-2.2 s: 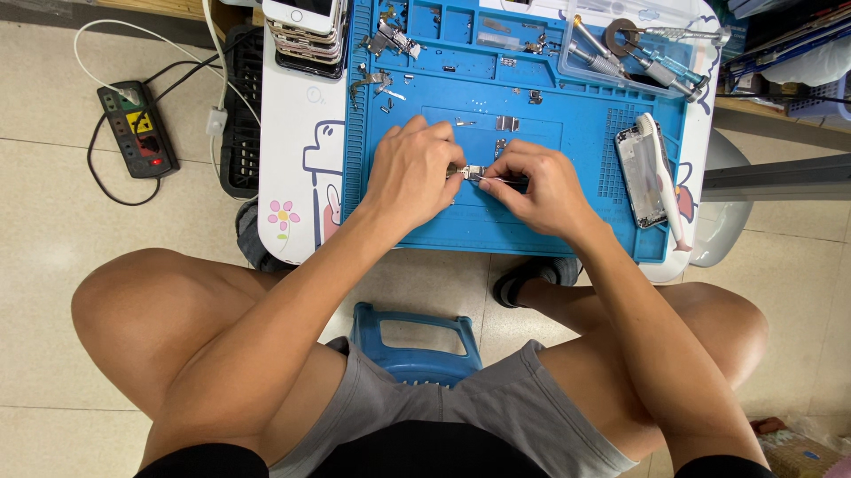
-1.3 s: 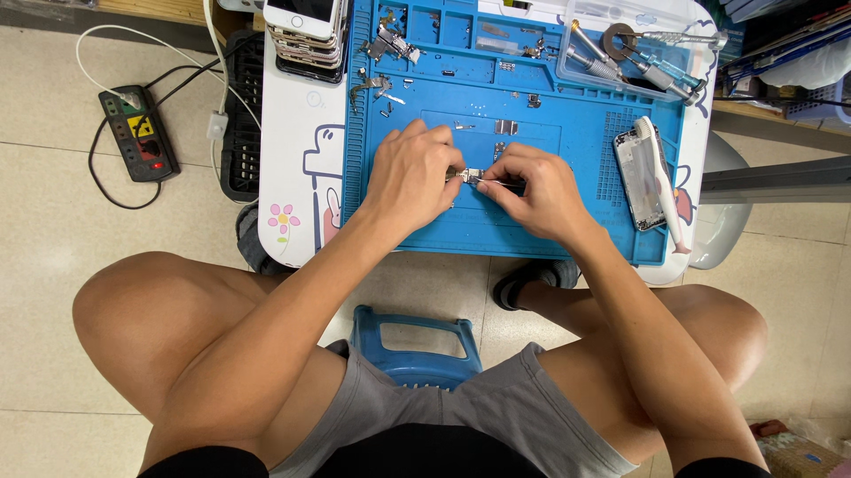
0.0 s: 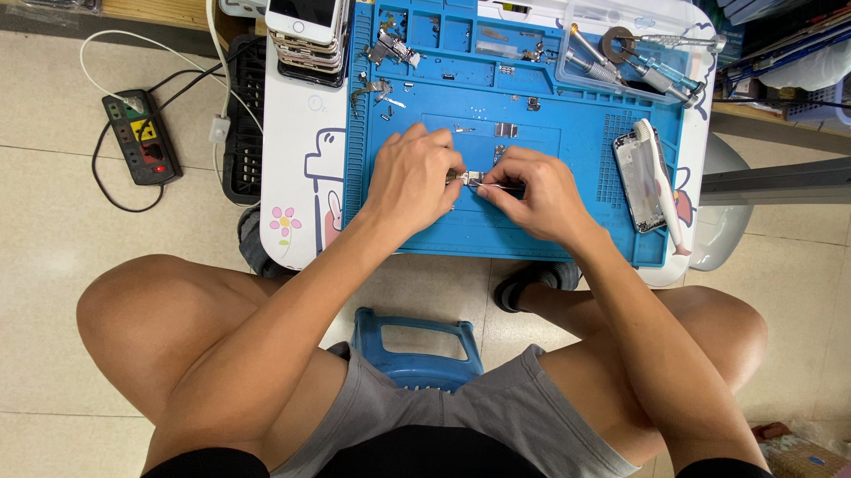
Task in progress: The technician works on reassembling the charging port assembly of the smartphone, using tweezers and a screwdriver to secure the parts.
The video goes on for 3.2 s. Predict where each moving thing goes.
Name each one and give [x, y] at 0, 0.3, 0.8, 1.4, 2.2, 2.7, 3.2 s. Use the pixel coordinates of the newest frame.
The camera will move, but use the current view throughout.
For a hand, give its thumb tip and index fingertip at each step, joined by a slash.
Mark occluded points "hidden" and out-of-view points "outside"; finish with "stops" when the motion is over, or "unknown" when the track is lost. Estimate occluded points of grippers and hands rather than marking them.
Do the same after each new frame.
curved metal tweezers: [505, 187] [505, 187] [504, 186] [505, 185] [561, 161] [610, 206] [606, 200]
right hand: [483, 187]/[488, 190] [485, 186]/[488, 190] [484, 185]/[487, 189] [485, 183]/[488, 187] [543, 147]/[539, 146] [599, 172]/[618, 176] [661, 185]/[667, 178]

